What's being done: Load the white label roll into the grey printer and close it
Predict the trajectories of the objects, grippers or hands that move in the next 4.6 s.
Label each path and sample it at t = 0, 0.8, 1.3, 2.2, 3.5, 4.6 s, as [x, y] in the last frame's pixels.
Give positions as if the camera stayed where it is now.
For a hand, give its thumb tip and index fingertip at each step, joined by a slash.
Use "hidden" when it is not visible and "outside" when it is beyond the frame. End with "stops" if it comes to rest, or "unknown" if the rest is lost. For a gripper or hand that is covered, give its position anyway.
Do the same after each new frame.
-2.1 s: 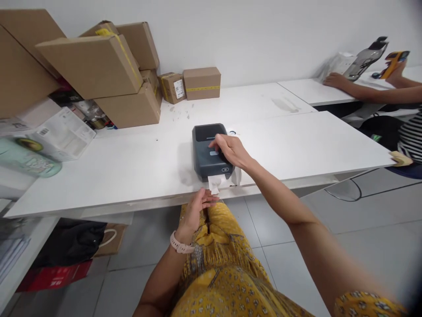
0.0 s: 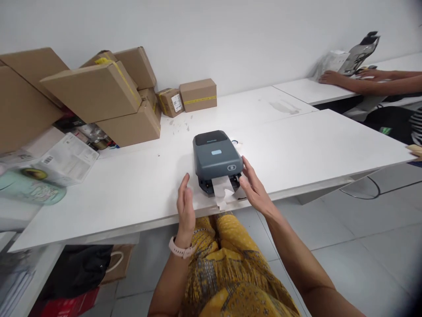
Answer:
grey label printer: [216, 162] [212, 154] [214, 151] [214, 152] [214, 154] [212, 150]
small white paper roll: [222, 188] [222, 188] [210, 162] [259, 141] [248, 158] [248, 158]
large white label roll: [236, 144] [236, 144] [236, 144] [236, 144] hidden [213, 160]
left hand: [187, 191]/[191, 180] [206, 159]/[196, 146] [206, 163]/[197, 146] [204, 164]/[196, 146] stops
right hand: [238, 181]/[240, 157] [214, 117]/[217, 98] [210, 144]/[207, 146] [256, 147]/[251, 139] unknown

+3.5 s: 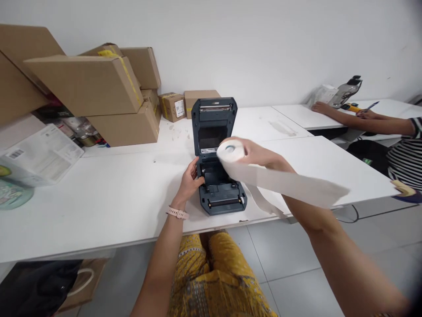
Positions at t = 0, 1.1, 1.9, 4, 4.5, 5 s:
grey label printer: [218, 167] [216, 163] [221, 182] stops
large white label roll: hidden [216, 174] [229, 207] [233, 225] stops
left hand: [205, 178]/[199, 156] [204, 177]/[201, 159] [247, 242]/[242, 211] [235, 225]/[230, 245] [236, 235]/[234, 259] [205, 217]/[201, 202]

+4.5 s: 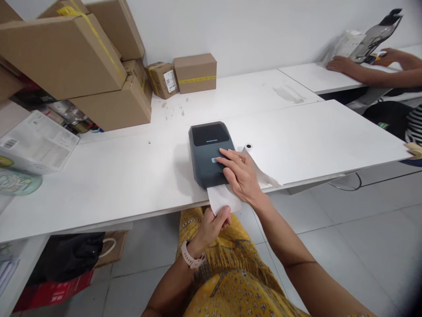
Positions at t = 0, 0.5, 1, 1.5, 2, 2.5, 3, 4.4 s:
grey label printer: [212, 154] [210, 153] [213, 156] [213, 151] [207, 137] [206, 133] [208, 136] [208, 137]
large white label roll: [223, 197] [222, 198] [222, 198] [222, 198] [222, 198] [206, 147] [213, 138] [233, 131]
left hand: [228, 205]/[227, 225] [197, 191]/[193, 178] [206, 184]/[191, 166] [188, 169]/[187, 148] [203, 154]/[188, 132] stops
right hand: [226, 168]/[215, 160] [216, 176]/[214, 162] [227, 184]/[229, 163] [239, 168]/[236, 134] [205, 71]/[210, 35] [205, 154]/[200, 141] [224, 153]/[203, 132] [247, 148]/[241, 144]

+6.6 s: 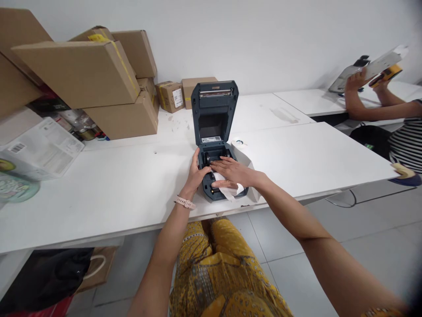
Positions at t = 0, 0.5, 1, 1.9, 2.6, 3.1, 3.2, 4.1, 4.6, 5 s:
grey label printer: [218, 150] [216, 151] [221, 153] [225, 161] [224, 173] [222, 167] [221, 167] [224, 163] [223, 161] [219, 152]
small white paper roll: [220, 174] [219, 168] [218, 168] [218, 168] [225, 199] [226, 202] [226, 203] [219, 168] stops
left hand: [210, 167]/[200, 147] [211, 166]/[200, 147] [246, 216]/[246, 191] [238, 211]/[244, 209] [226, 207]/[234, 211] [239, 200]/[241, 219] [237, 200]/[241, 218] [205, 191]/[200, 173] [208, 165]/[201, 155] [210, 164]/[202, 153]
right hand: [212, 188]/[209, 168] [214, 199]/[212, 176] [254, 119]/[244, 102] [241, 92]/[224, 103] [249, 184]/[230, 174] [241, 179]/[227, 173] [237, 179]/[226, 173] [250, 190]/[249, 167] [254, 145]/[260, 115] [240, 95]/[236, 75]

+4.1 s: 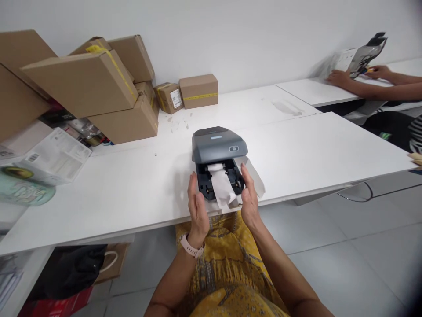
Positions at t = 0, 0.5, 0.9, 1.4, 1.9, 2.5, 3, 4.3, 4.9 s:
grey label printer: [219, 162] [218, 161] [214, 152] [213, 149] [216, 149] [215, 148] [213, 151] [214, 151] [213, 147]
small white paper roll: [216, 167] [216, 167] [216, 167] [216, 167] [213, 164] [217, 168] [265, 144] [246, 166] [246, 166]
large white label roll: [253, 174] [253, 174] [253, 174] [253, 174] [253, 174] [253, 174] [253, 174] hidden [208, 160]
left hand: [198, 191]/[194, 173] [204, 165]/[197, 155] [205, 164]/[198, 153] [205, 165]/[198, 152] [205, 166]/[192, 150] [204, 166]/[189, 149] [204, 163]/[194, 149] [203, 164]/[190, 149] [202, 166]/[191, 150]
right hand: [243, 188]/[242, 166] [242, 144]/[247, 113] [226, 95]/[224, 73] [231, 77]/[213, 80] [210, 155]/[206, 160] [216, 168]/[205, 165] [263, 149]/[267, 137] unknown

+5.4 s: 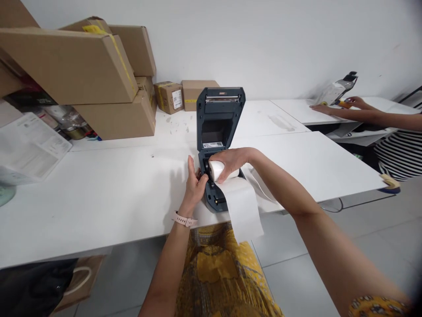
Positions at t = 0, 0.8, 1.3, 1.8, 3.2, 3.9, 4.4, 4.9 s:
grey label printer: [219, 153] [221, 156] [219, 156] [220, 157] [229, 177] [231, 177] stops
large white label roll: [221, 170] [221, 171] [221, 170] [224, 176] [224, 176] [248, 230] [243, 224] [243, 224]
left hand: [208, 174]/[189, 154] [209, 172]/[197, 158] [209, 174]/[199, 159] [208, 174]/[200, 159] [222, 200]/[223, 187] [236, 220]/[227, 232] [210, 217]/[211, 218] [213, 211]/[204, 188]
right hand: [218, 185]/[214, 170] [213, 179]/[205, 160] [219, 213]/[210, 184] [231, 186]/[218, 166] [258, 188]/[236, 183] [256, 185]/[234, 183] [230, 194]/[230, 189] [265, 199]/[254, 175]

